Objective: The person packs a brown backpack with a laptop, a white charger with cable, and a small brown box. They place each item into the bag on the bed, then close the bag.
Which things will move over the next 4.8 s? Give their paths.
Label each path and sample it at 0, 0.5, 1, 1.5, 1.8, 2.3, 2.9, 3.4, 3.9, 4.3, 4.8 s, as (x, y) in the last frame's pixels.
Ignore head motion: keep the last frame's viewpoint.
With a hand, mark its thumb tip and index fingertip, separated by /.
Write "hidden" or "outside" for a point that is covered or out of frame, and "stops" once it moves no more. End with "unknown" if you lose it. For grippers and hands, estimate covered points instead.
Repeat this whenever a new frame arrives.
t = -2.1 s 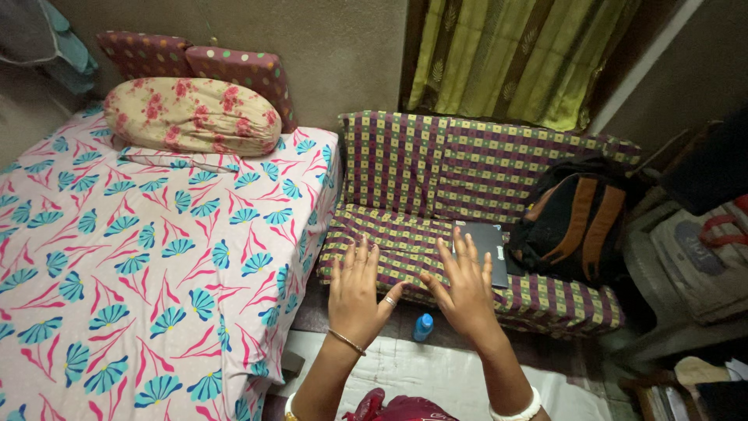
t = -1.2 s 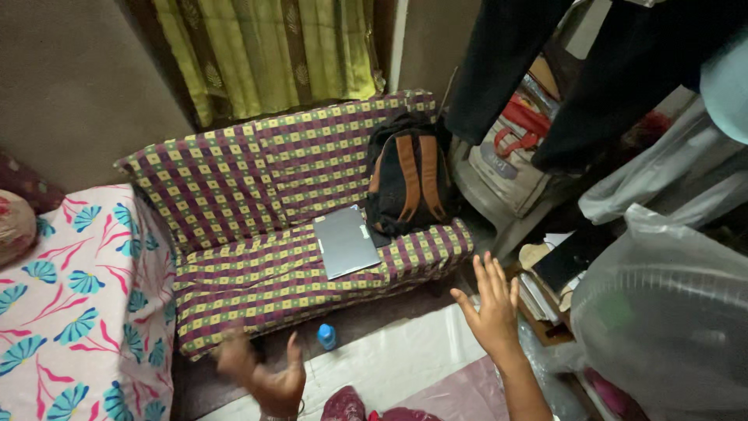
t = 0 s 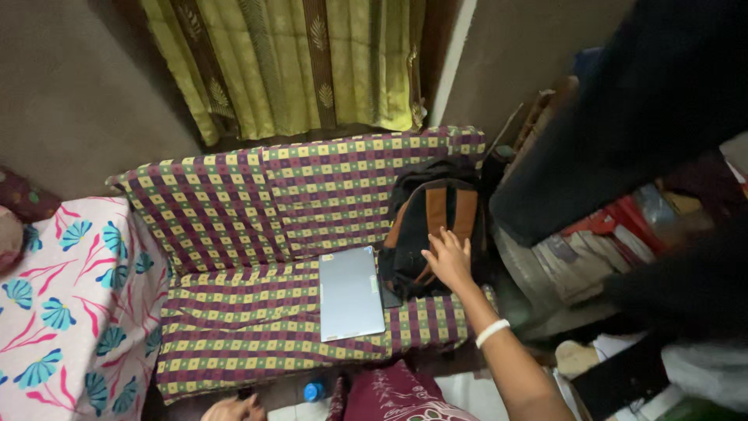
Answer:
brown and black backpack: (430, 237) (432, 243) (430, 246) (430, 249) (429, 247) (428, 248) (423, 261) (405, 268) (318, 310) outside outside
right hand: (423, 251)/(431, 233) (438, 200)/(452, 177) (443, 204)/(453, 179) (441, 207)/(449, 178) (445, 211)/(452, 181) (448, 212)/(452, 191) (455, 238)/(452, 225) (436, 234)/(432, 224) (348, 270)/(345, 269) (242, 399)/(231, 407) outside

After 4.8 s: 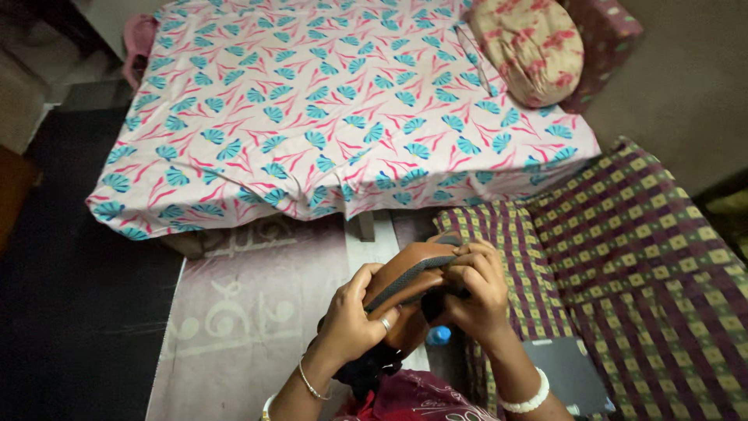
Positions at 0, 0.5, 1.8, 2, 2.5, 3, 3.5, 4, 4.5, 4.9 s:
brown and black backpack: (395, 302) (358, 243) (297, 90) (300, 75) (311, 105) (319, 130) (324, 122) (304, 122) (300, 119) (306, 128)
left hand: (395, 310)/(391, 273) (336, 228)/(330, 202) (254, 75)/(244, 51) (279, 65)/(276, 49) (322, 118)/(321, 97) (320, 146)/(323, 149) (315, 113)/(314, 112) (252, 94)/(252, 91) (244, 87)/(246, 85) (259, 90)/(261, 91)
right hand: (445, 289)/(450, 272) (425, 203)/(437, 189) (408, 112)/(412, 106) (379, 85)/(385, 76) (348, 125)/(342, 95) (350, 136)/(340, 120) (341, 145)/(340, 117) (384, 100)/(384, 100) (341, 97)/(333, 88) (340, 113)/(337, 108)

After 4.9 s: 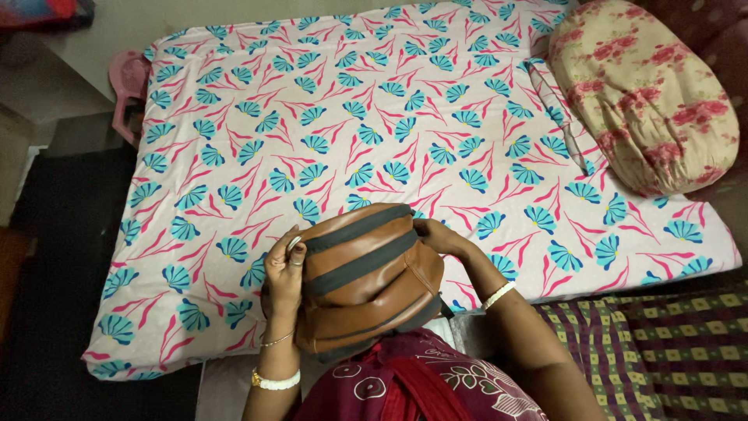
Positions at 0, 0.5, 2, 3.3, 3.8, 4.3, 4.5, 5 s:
brown and black backpack: (365, 278) (375, 272) (393, 266) (390, 203) (369, 222) (367, 229) (376, 227) (423, 242)
left hand: (302, 247)/(301, 232) (320, 237)/(322, 231) (378, 221)/(368, 232) (318, 152)/(318, 167) (369, 201)/(368, 208) (410, 242)/(405, 240) (431, 250)/(418, 224) (516, 346)/(524, 323)
right hand: (404, 240)/(398, 227) (432, 220)/(435, 222) (418, 210)/(429, 210) (358, 297)/(350, 280) (415, 334)/(413, 310) (463, 378)/(474, 363) (466, 402)/(478, 392) outside

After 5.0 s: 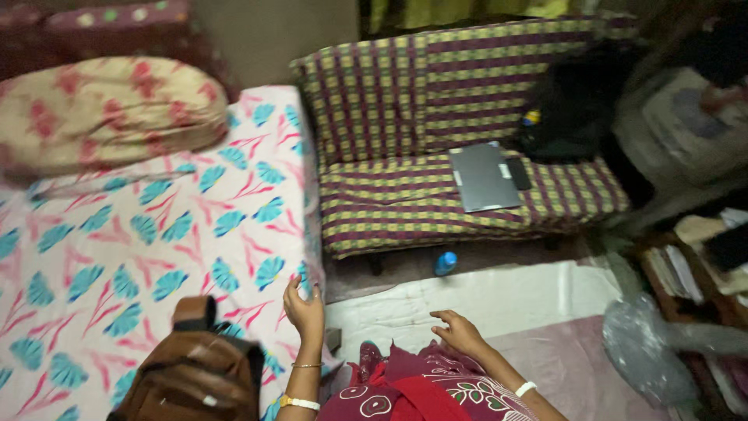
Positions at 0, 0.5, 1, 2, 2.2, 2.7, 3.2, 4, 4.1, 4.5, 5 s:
silver laptop with stickers: (484, 177) (484, 177) (484, 177) (484, 177) (482, 183) (483, 177) (489, 182) (416, 167) (397, 182) (334, 223) (280, 248)
left hand: (317, 279)/(297, 269) (412, 244)/(397, 231) (459, 208)/(449, 188) (471, 198)/(457, 205) (469, 208)/(455, 219) (475, 189)/(450, 210) (473, 191)/(453, 202) (418, 225)/(398, 227) (398, 244)/(380, 248) (299, 298)/(303, 286) (239, 310)/(203, 340)
right hand: (427, 326)/(425, 309) (503, 313)/(503, 299) (522, 230)/(526, 217) (494, 217)/(512, 206) (496, 208)/(515, 203) (498, 189)/(510, 207) (503, 188)/(513, 198) (462, 204)/(454, 192) (448, 215)/(439, 203) (404, 242)/(393, 227) (343, 243)/(337, 232)

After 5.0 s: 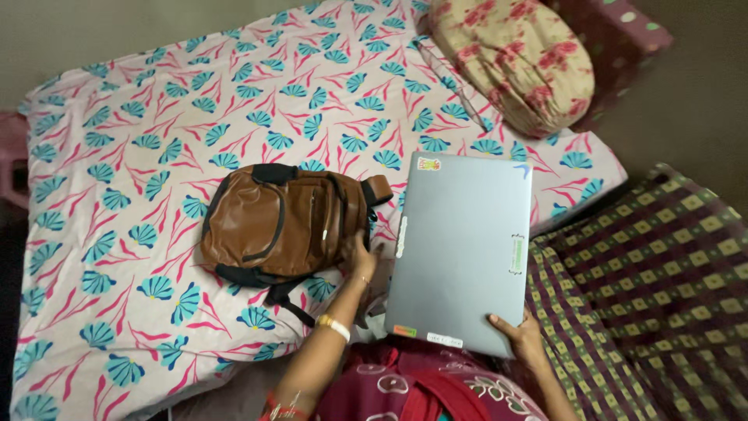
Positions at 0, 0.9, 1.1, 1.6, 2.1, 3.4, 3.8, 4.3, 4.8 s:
brown and black backpack: (286, 225) (253, 210) (256, 203) (284, 224) (290, 219) (323, 211) (323, 211) hidden hidden
silver laptop with stickers: (459, 253) (370, 228) (337, 243) (335, 260) hidden hidden hidden hidden hidden
left hand: (391, 238)/(359, 218) (254, 192)/(251, 193) (272, 210)/(268, 203) (309, 250)/(306, 241) (316, 243)/(311, 234) (456, 270)/(473, 235) (507, 373)/(546, 344) outside outside
right hand: (490, 316)/(496, 303) (411, 256)/(414, 248) (377, 252)/(378, 248) (327, 223)/(329, 221) (333, 219)/(333, 213) (480, 310)/(514, 290) (518, 420)/outside outside outside

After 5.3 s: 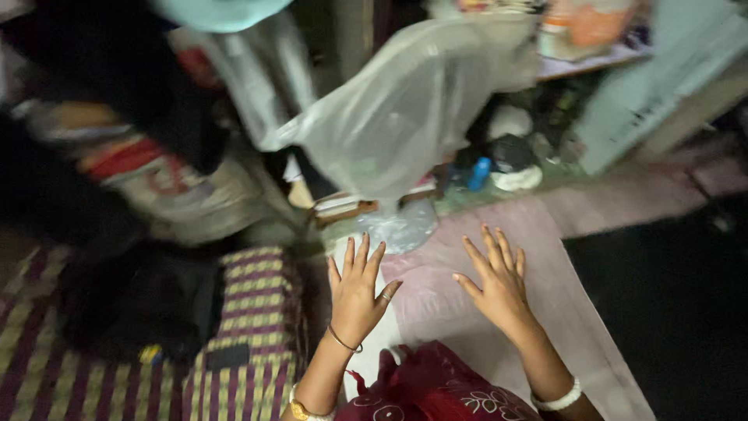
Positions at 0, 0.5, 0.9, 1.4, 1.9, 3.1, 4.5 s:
left hand: (399, 283)/(380, 243) (516, 248)/(517, 207) (594, 234)/(602, 194) (633, 209)/(651, 171) (656, 167)/(676, 132) outside outside
right hand: (456, 278)/(465, 238) (559, 265)/(590, 234) (624, 254)/(661, 228) (649, 221)/(691, 199) (667, 183)/(715, 160) outside outside

